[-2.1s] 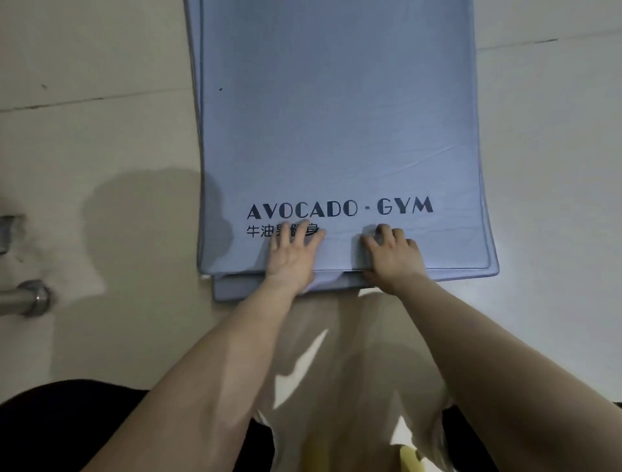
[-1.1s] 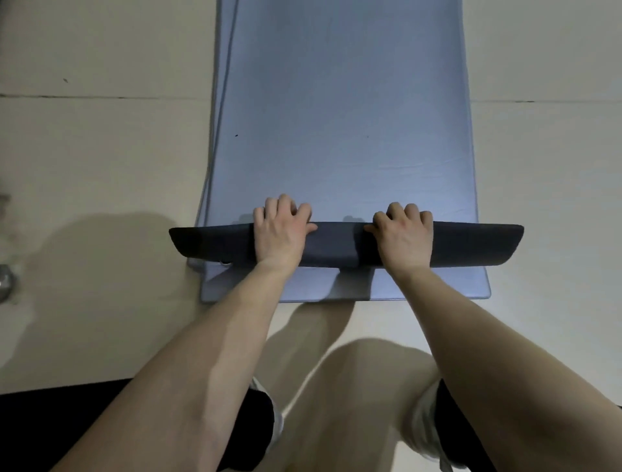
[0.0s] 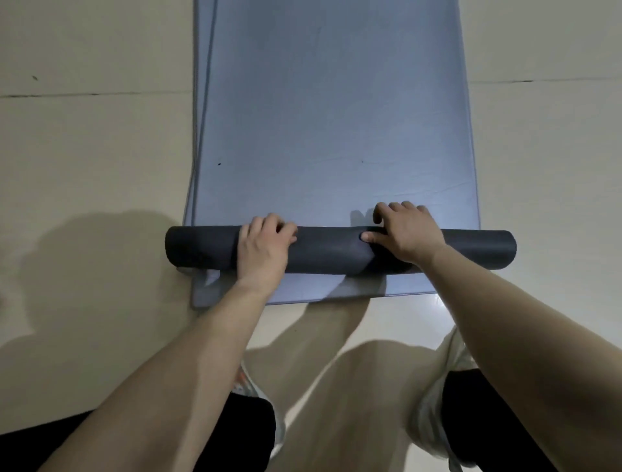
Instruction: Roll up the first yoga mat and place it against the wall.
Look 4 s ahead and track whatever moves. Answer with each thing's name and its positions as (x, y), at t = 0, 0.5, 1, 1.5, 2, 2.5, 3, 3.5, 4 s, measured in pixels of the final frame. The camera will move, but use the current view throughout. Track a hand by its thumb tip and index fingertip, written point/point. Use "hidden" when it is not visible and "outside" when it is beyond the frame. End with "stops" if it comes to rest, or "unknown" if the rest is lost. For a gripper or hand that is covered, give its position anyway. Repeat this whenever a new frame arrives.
blue and black yoga mat: (338, 146) (338, 189) (338, 211) (338, 191) (339, 220) (342, 186) (339, 215) (339, 185) (339, 194)
left hand: (294, 240)/(286, 232) (304, 247)/(289, 215) (303, 238)/(293, 213) (293, 231)/(289, 179) (305, 261)/(290, 218) (299, 229)/(289, 168) (306, 262)/(290, 212) (301, 233)/(276, 171) (296, 253)/(287, 182)
right hand: (363, 232)/(384, 226) (357, 256)/(378, 224) (361, 264)/(379, 222) (374, 243)/(373, 187) (374, 265)/(365, 215) (371, 227)/(373, 172) (375, 262)/(358, 220) (361, 229)/(370, 159) (377, 240)/(365, 186)

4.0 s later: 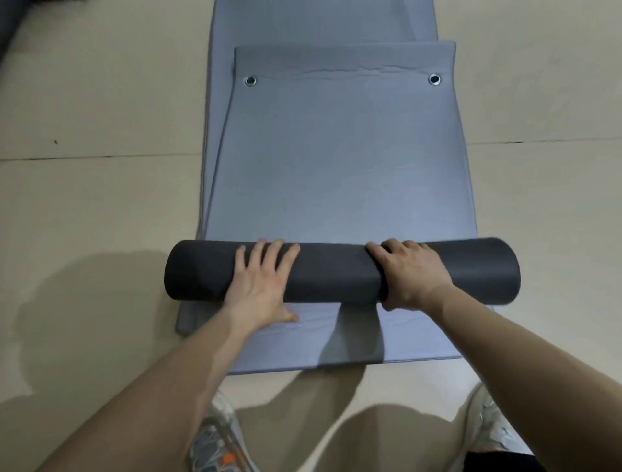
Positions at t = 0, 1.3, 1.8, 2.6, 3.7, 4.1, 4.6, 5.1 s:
blue and black yoga mat: (342, 253) (352, 284) (358, 249) (353, 287) (336, 241) (267, 275) (138, 305) (21, 346)
left hand: (300, 318)/(291, 245) (319, 353)/(300, 272) (316, 265)/(293, 216) (314, 346)/(304, 262) (294, 238)/(264, 187) (252, 285)/(204, 274) (90, 342)/(85, 336) outside
right hand: (382, 304)/(368, 249) (406, 348)/(391, 278) (375, 289)/(390, 219) (394, 340)/(391, 270) (353, 262)/(364, 216) (247, 304)/(276, 270) (87, 347)/(124, 317) outside/(8, 363)

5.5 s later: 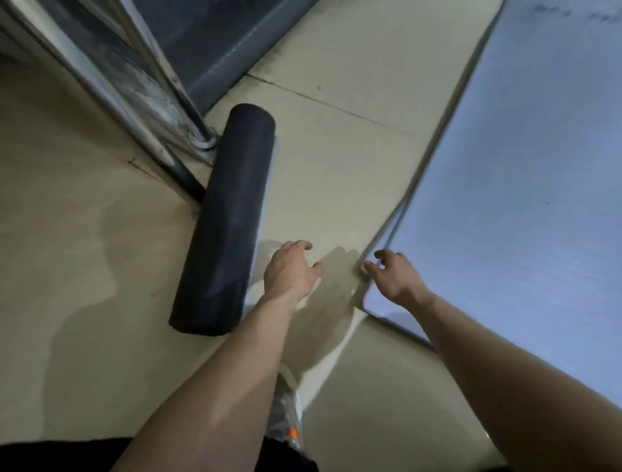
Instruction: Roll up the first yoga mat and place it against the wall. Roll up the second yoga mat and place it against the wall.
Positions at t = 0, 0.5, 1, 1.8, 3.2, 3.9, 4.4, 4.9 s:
blue and black yoga mat: (539, 185) (603, 217) outside (607, 205) (580, 246) (546, 262) (565, 294) (552, 274)
left hand: (320, 261)/(309, 245) (450, 362)/(477, 330) (488, 302)/(486, 294) (485, 300)/(468, 285) (481, 318)/(471, 301) (463, 293)/(487, 251) (481, 320)/(487, 294) (499, 291)/(493, 232)
right hand: (368, 262)/(377, 256) (551, 426)/(551, 366) (607, 351)/(619, 345) (570, 341)/(586, 351) (528, 367)/(549, 345) (548, 333)/(564, 286) (549, 378)/(578, 328) (537, 339)/(574, 282)

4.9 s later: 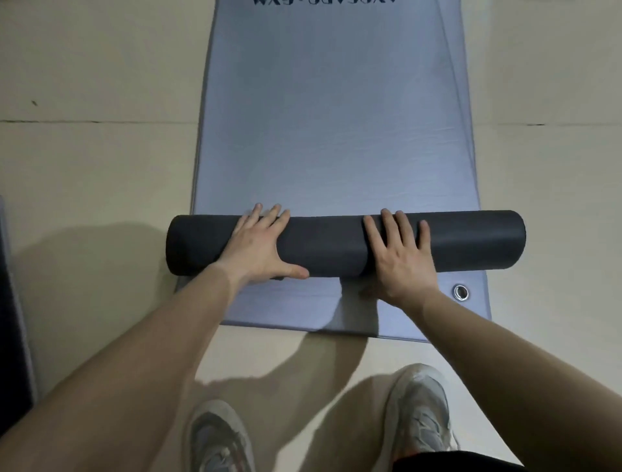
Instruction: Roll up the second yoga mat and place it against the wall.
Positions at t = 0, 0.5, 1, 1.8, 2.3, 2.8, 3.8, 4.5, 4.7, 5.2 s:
blue and black yoga mat: (343, 229) (352, 269) (352, 245) (350, 261) (355, 244) (350, 222) (352, 218) (354, 271) (353, 251) (346, 213)
left hand: (308, 270)/(285, 205) (291, 333)/(298, 279) (288, 262)/(281, 238) (293, 316)/(297, 261) (313, 327)/(285, 235) (297, 263)/(298, 199) (302, 260)/(288, 181) (289, 290)/(275, 241) (320, 298)/(276, 220) (306, 245)/(299, 181)
right hand: (369, 292)/(372, 220) (383, 330)/(377, 270) (380, 290)/(392, 239) (385, 322)/(366, 258) (365, 290)/(382, 219) (391, 265)/(383, 201) (403, 269)/(405, 193) (384, 335)/(385, 243) (378, 280)/(385, 202) (390, 249)/(382, 174)

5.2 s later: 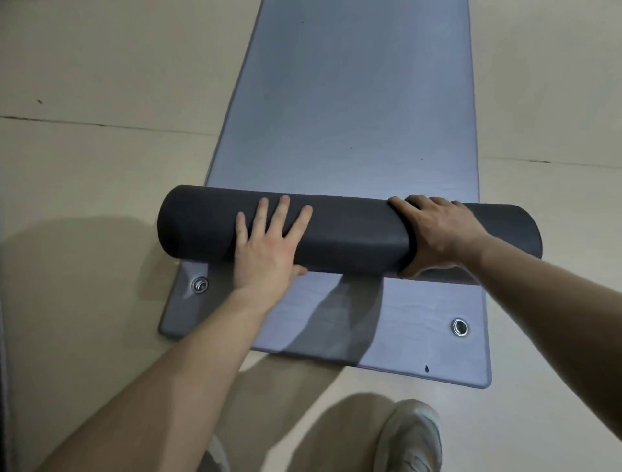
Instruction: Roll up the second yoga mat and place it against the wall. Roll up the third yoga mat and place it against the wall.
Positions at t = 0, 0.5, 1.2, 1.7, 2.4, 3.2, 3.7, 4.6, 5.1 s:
blue and black yoga mat: (348, 236) (260, 261) (98, 300) (49, 296) (20, 300) stops
blue and black yoga mat: (355, 117) (355, 117) (355, 117) (355, 117) (367, 168) (360, 151) (351, 166) (359, 192) (356, 226)
left hand: (306, 268)/(304, 204) (244, 279)/(195, 268) outside outside (301, 359)/(310, 309) (286, 268)/(267, 267) (277, 292)/(280, 251) (304, 255)/(286, 244) (301, 285)/(307, 236)
right hand: (393, 280)/(388, 202) (238, 318)/(279, 246) (8, 396)/(84, 313) (5, 393)/(37, 329) (365, 363)/(372, 320) (400, 288)/(402, 284) (373, 306)/(376, 270) (375, 331)/(395, 264) (393, 299)/(391, 254)

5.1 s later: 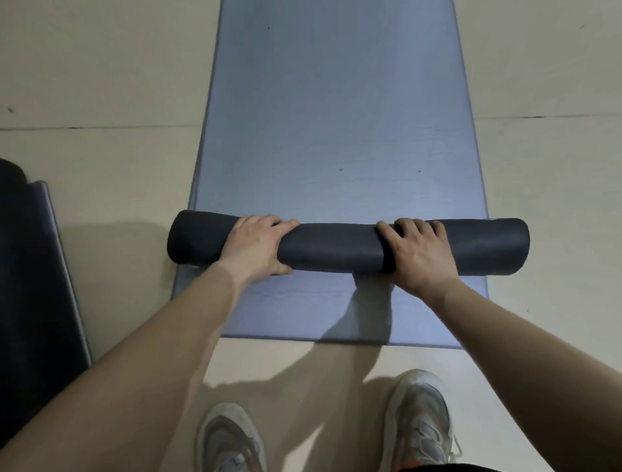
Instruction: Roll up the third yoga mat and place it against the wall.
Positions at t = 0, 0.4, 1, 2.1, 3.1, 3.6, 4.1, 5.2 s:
blue and black yoga mat: (345, 204) (351, 250) (348, 215) (354, 210) (351, 259) (355, 217) (358, 278) (354, 239)
left hand: (294, 270)/(296, 220) (293, 307)/(305, 274) (320, 248)/(294, 196) (293, 205)/(287, 181) (291, 303)/(298, 245) (313, 269)/(295, 188) (311, 343)/(303, 277) (301, 296)/(292, 228)
right hand: (389, 275)/(384, 229) (390, 336)/(392, 269) (385, 264)/(381, 196) (390, 273)/(391, 202) (377, 338)/(385, 252) (385, 272)/(394, 204) (383, 331)/(383, 256) (369, 291)/(372, 227)

